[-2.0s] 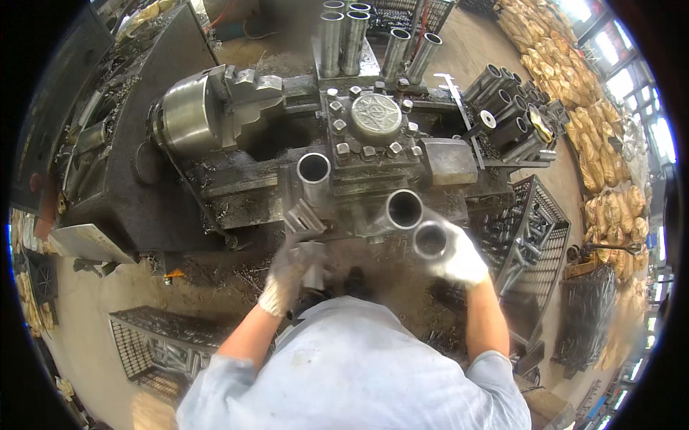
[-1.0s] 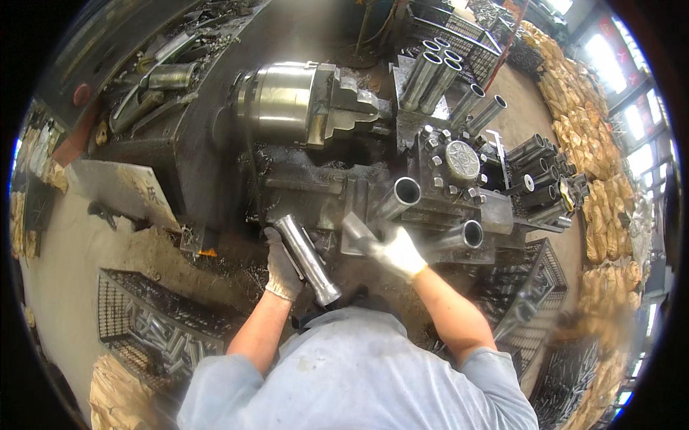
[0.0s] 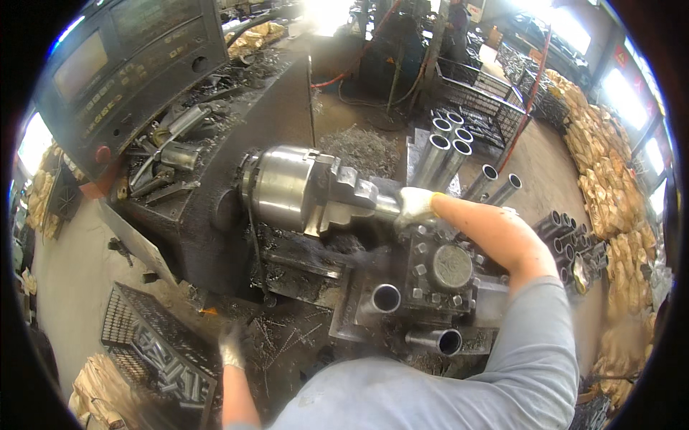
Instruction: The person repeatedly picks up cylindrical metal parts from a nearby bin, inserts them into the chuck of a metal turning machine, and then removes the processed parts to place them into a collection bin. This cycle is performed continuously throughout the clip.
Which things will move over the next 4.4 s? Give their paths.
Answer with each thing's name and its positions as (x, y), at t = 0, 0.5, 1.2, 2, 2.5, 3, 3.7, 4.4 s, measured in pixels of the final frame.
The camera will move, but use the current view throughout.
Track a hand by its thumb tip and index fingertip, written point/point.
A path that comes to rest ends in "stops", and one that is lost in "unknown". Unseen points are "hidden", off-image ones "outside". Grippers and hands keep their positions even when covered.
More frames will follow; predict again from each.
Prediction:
flared steel tube: (435, 341) (435, 341) (435, 341) (388, 384) outside hidden hidden hidden
left hand: (236, 322)/(238, 319) (195, 310)/(202, 316) (150, 137)/(132, 106) (306, 418)/(299, 408) outside outside outside unknown
right hand: (396, 230)/(400, 212) (385, 219)/(385, 200) (498, 331)/(504, 321) (387, 365)/(386, 354) outside outside unknown

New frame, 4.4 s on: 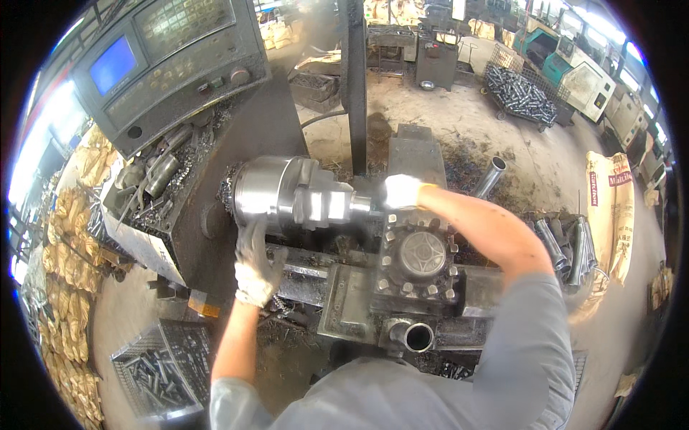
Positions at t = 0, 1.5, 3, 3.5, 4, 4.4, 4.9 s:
flared steel tube: (411, 335) (411, 335) (411, 335) (303, 332) (338, 307) (377, 178) (365, 206)
steel split sleeve half: hidden hidden (356, 322) (358, 310) (330, 307) (382, 178) hidden
left hand: (278, 252)/(262, 222) (284, 190)/(277, 164) (318, 307)/(339, 314) (305, 305)/(318, 310) (338, 276)/(357, 282) (348, 281)/(345, 271) (205, 323)/(216, 325)
right hand: (390, 207)/(390, 203) (376, 218)/(381, 213) (464, 371)/(488, 350) (354, 326)/(366, 303) (312, 329)/(325, 304) (405, 194)/(400, 164) (374, 226)/(379, 204)

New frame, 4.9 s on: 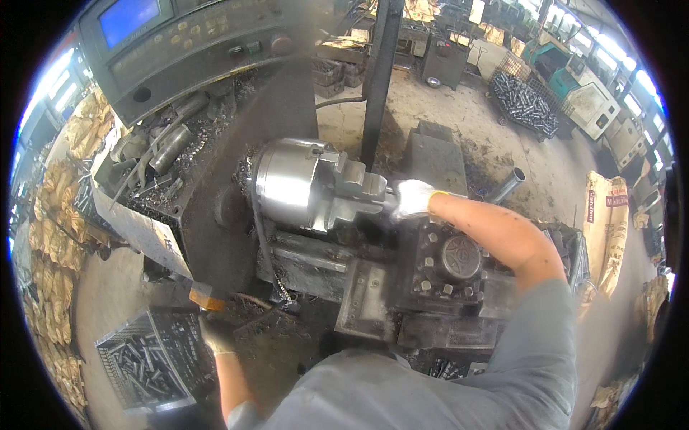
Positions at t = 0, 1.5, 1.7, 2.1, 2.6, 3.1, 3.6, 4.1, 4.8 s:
left hand: (201, 313)/(214, 315) (299, 164)/(286, 135) (295, 319)/(289, 310) outside outside outside (375, 419)/(376, 412) outside unknown
right hand: (396, 221)/(400, 199) (369, 337)/(365, 323) (347, 334)/(341, 324) (258, 423)/(250, 421) outside unknown

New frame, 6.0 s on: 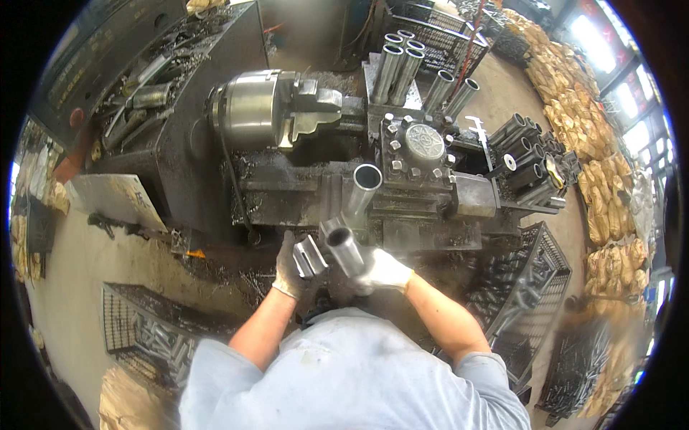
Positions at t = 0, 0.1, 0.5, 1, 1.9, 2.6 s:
flared steel tube: (349, 255) (367, 250) (419, 231) (422, 225) stops
flared steel tube: (362, 190) (362, 190) (361, 185) (248, 250) (291, 179) (350, 115)
steel split sleeve half: (331, 228) (331, 228) (331, 228) (326, 231) (288, 157) hidden
steel split sleeve half: (309, 257) (309, 255) (278, 256) (237, 257) hidden hidden
left hand: (287, 232)/(313, 234) (286, 228)/(312, 228) (370, 194)/(354, 163) (209, 228)/(247, 218) (267, 205)/(289, 163) (222, 283)/(223, 281)
right hand: (349, 287)/(348, 267) (365, 272)/(365, 244) (412, 259)/(418, 247) (341, 241)/(348, 223) (312, 229)/(319, 170) (361, 136)/(360, 122)

